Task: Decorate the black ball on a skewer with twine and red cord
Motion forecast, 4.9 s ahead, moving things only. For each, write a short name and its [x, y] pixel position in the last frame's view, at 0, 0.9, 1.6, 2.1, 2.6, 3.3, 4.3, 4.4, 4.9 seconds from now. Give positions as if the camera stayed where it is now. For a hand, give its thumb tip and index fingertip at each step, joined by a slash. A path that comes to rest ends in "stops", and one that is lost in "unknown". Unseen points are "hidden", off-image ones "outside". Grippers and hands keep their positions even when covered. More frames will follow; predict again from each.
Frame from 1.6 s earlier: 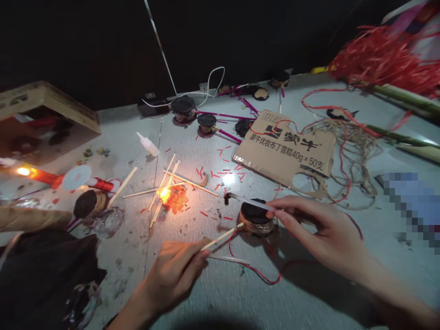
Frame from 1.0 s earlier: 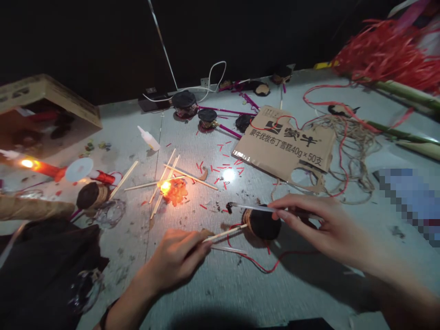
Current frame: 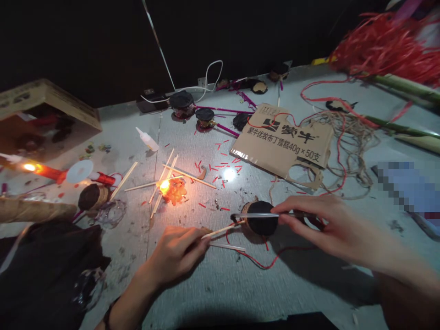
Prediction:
twine-wrapped black ball on a skewer: [258, 220] [251, 205] [251, 204] [251, 204] [251, 204] [250, 199] [240, 188] stops
clear glue stick with a blackened tip: [258, 215] [254, 210] [253, 210] [255, 210] [254, 209] [254, 208] [251, 209] stops
right hand: [282, 217]/[271, 217] [276, 213]/[265, 212] [274, 214]/[264, 213] [274, 212]/[264, 213] [277, 212]/[265, 213] [279, 213]/[267, 211] [277, 214]/[268, 213] [276, 214]/[267, 215] [272, 213]/[263, 214]

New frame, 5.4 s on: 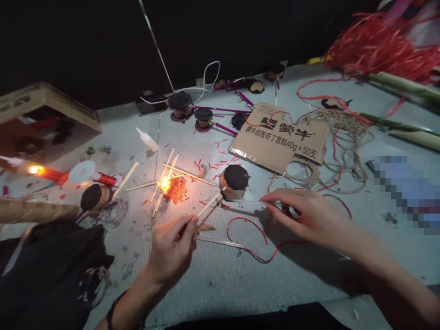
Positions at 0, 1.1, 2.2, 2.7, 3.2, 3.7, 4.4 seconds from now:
twine-wrapped black ball on a skewer: [234, 182] [233, 177] [250, 196] stops
clear glue stick with a blackened tip: [246, 201] [261, 209] [228, 156] [229, 155] [227, 164] stops
long red cord: [276, 249] [276, 249] [276, 249] [276, 249] [276, 249] [321, 207] [329, 210]
left hand: [195, 222]/[201, 227] [194, 210]/[198, 222] unknown
right hand: [270, 206]/[261, 206] [287, 212]/[276, 211] [246, 168]/[238, 163] [245, 167]/[237, 163] [245, 169]/[236, 164] [274, 239]/[266, 240] [266, 242]/[261, 247]

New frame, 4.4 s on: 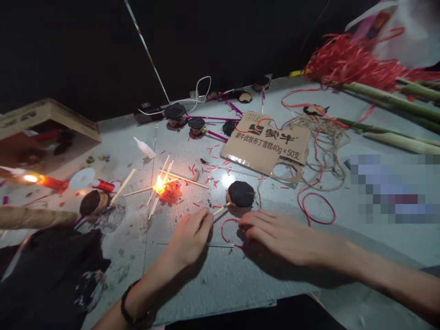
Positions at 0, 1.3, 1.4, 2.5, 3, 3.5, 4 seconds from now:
twine-wrapped black ball on a skewer: [240, 196] [237, 193] [237, 193] [241, 201] [241, 203] [239, 202] [243, 208]
long red cord: [304, 204] [292, 202] [292, 202] [292, 202] [292, 202] stops
left hand: [214, 215]/[210, 231] [217, 220]/[211, 252] [216, 220]/[210, 253] [218, 220]/[210, 257] [217, 221]/[208, 258] stops
right hand: [253, 237]/[249, 242] [234, 226]/[229, 231] [234, 226]/[229, 232] [235, 229]/[231, 235] [237, 229]/[231, 235] [241, 228]/[234, 232] [240, 230]/[243, 238]

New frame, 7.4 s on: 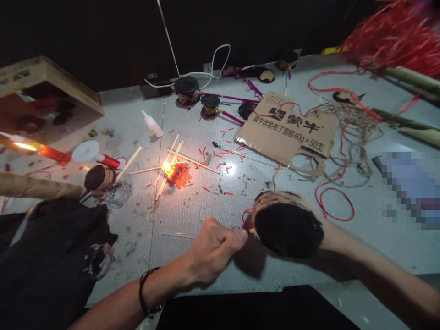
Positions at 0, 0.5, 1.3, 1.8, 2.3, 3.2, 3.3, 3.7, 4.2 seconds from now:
twine-wrapped black ball on a skewer: [285, 225] [321, 284] [244, 249] [281, 213] [278, 210] [270, 201] [269, 201] [269, 202] [284, 217]
long red cord: hidden [267, 235] [310, 194] [308, 193] [313, 194] [316, 193] [318, 194] [323, 195] hidden
left hand: [247, 233]/[216, 254] [261, 268]/[230, 272] [253, 253]/[232, 258] [240, 229]/[222, 251] [242, 231]/[222, 248] [242, 225]/[218, 245] [240, 223]/[217, 243] [239, 223]/[216, 243] [243, 235]/[220, 253]

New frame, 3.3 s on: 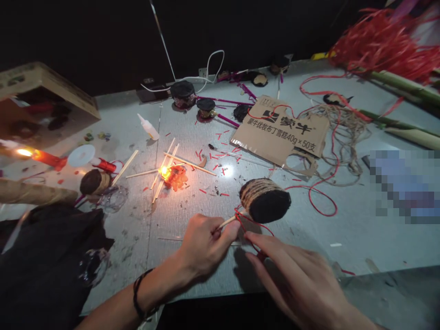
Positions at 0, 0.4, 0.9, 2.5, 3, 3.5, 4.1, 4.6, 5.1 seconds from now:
twine-wrapped black ball on a skewer: [263, 201] [263, 202] [277, 216] [265, 204] [265, 205] [266, 206] [261, 201] [261, 201] [265, 204]
left hand: [236, 224]/[213, 245] [235, 223]/[213, 244] [239, 235]/[216, 254] [226, 217]/[210, 246] [227, 216]/[211, 245] [228, 216]/[212, 248] [227, 215]/[213, 249] [227, 217]/[214, 248] [229, 218]/[213, 249]
right hand: [259, 254]/[248, 240] [271, 250]/[262, 243] unknown

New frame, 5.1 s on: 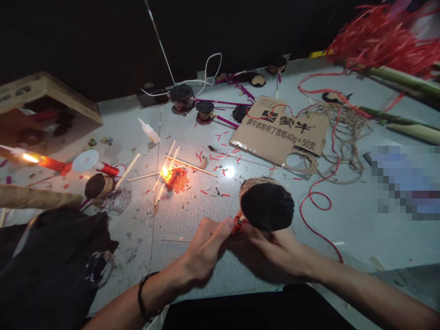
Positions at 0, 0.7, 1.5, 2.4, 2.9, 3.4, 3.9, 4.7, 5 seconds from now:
twine-wrapped black ball on a skewer: [265, 204] [253, 194] [258, 196] [256, 195] [250, 193] [253, 194] [252, 192] stops
right hand: [239, 231]/[234, 232] [240, 222]/[239, 228] [246, 224]/[243, 224] [245, 234]/[236, 216] [247, 236]/[233, 218] [244, 237]/[233, 217] [244, 237]/[231, 221] [242, 234]/[235, 218] [246, 234]/[234, 217]

